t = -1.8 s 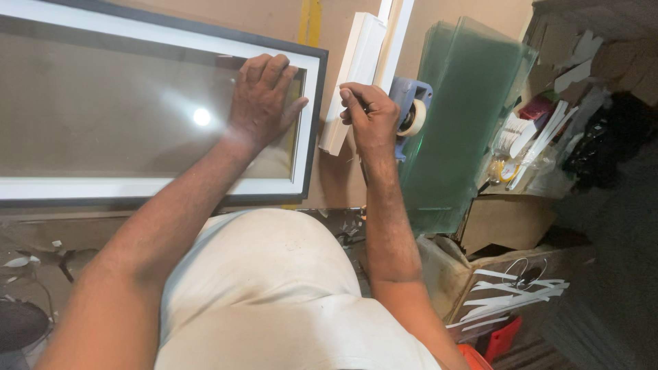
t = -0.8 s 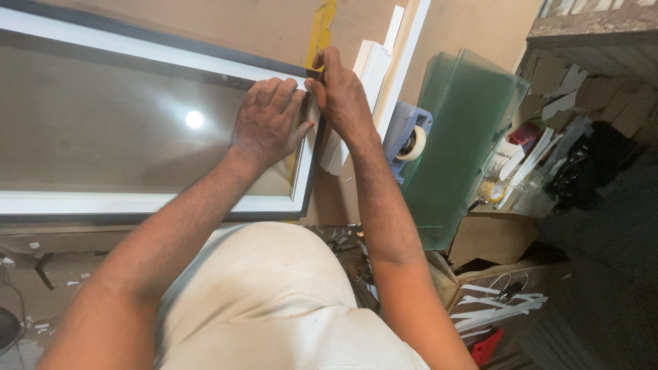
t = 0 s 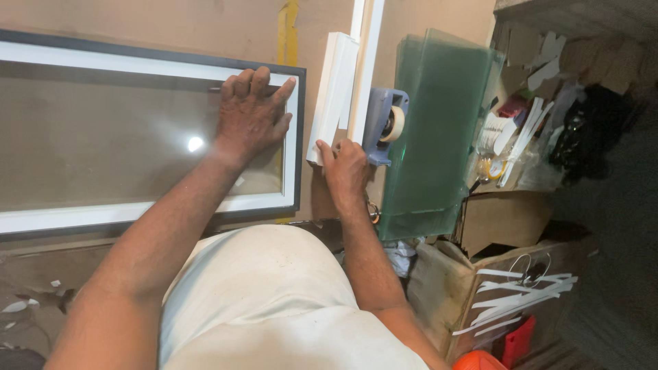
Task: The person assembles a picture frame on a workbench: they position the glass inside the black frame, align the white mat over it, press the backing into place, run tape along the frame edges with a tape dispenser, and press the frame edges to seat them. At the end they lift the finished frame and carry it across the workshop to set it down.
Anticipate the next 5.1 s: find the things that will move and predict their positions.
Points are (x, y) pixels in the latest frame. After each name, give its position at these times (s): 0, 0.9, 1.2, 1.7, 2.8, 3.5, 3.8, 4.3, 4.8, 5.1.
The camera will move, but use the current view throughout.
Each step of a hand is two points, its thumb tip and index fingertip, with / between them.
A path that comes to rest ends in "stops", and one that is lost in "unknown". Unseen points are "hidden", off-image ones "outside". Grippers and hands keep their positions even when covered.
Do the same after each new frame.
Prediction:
short white frame spacer strip: (328, 99) (327, 118) (270, 138) (172, 175) (57, 171) outside outside outside outside outside
left hand: (289, 116)/(292, 79) (323, 138)/(320, 116) (276, 146)/(286, 155) (169, 172)/(182, 168) (38, 184)/(38, 165) outside outside outside outside outside
right hand: (320, 139)/(337, 145) (329, 184)/(321, 186) (384, 164)/(394, 159) (396, 154)/(387, 159) (134, 213)/(151, 169) outside outside outside outside outside

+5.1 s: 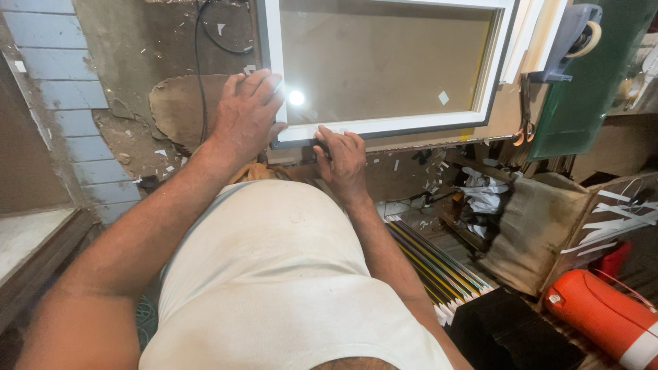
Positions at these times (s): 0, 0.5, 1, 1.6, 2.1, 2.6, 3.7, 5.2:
left hand: (284, 127)/(283, 89) (282, 127)/(283, 88) (282, 125)/(284, 86) (286, 127)/(284, 88) (294, 142)/(296, 94) (309, 151)/(269, 100) (297, 157)/(268, 118) (322, 23)/outside
right hand: (317, 147)/(322, 126) (299, 139)/(298, 111) (284, 132)/(291, 110) (290, 132)/(316, 111) (332, 134)/(352, 116) (580, 90)/(598, 94) (580, 72)/(573, 74) outside

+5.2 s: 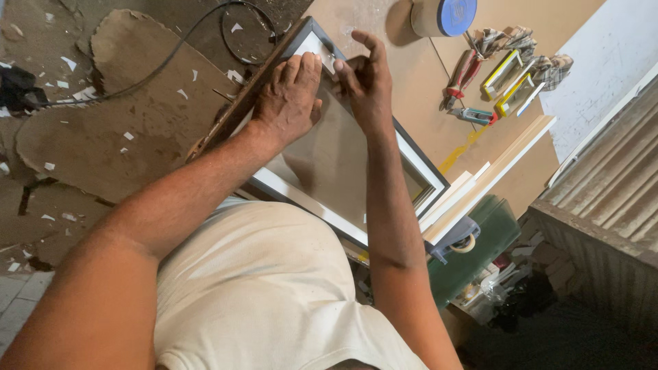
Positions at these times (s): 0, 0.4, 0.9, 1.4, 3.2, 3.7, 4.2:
left hand: (323, 98)/(322, 42) (321, 97)/(311, 42) (319, 98)/(313, 47) (326, 100)/(328, 48) (206, 155)/(222, 93) unknown
right hand: (332, 51)/(352, 20) (306, 19)/(326, 0) (313, 35)/(310, 8) (384, 129)/(377, 92) (392, 267)/(397, 266) (347, 350)/(368, 362) outside

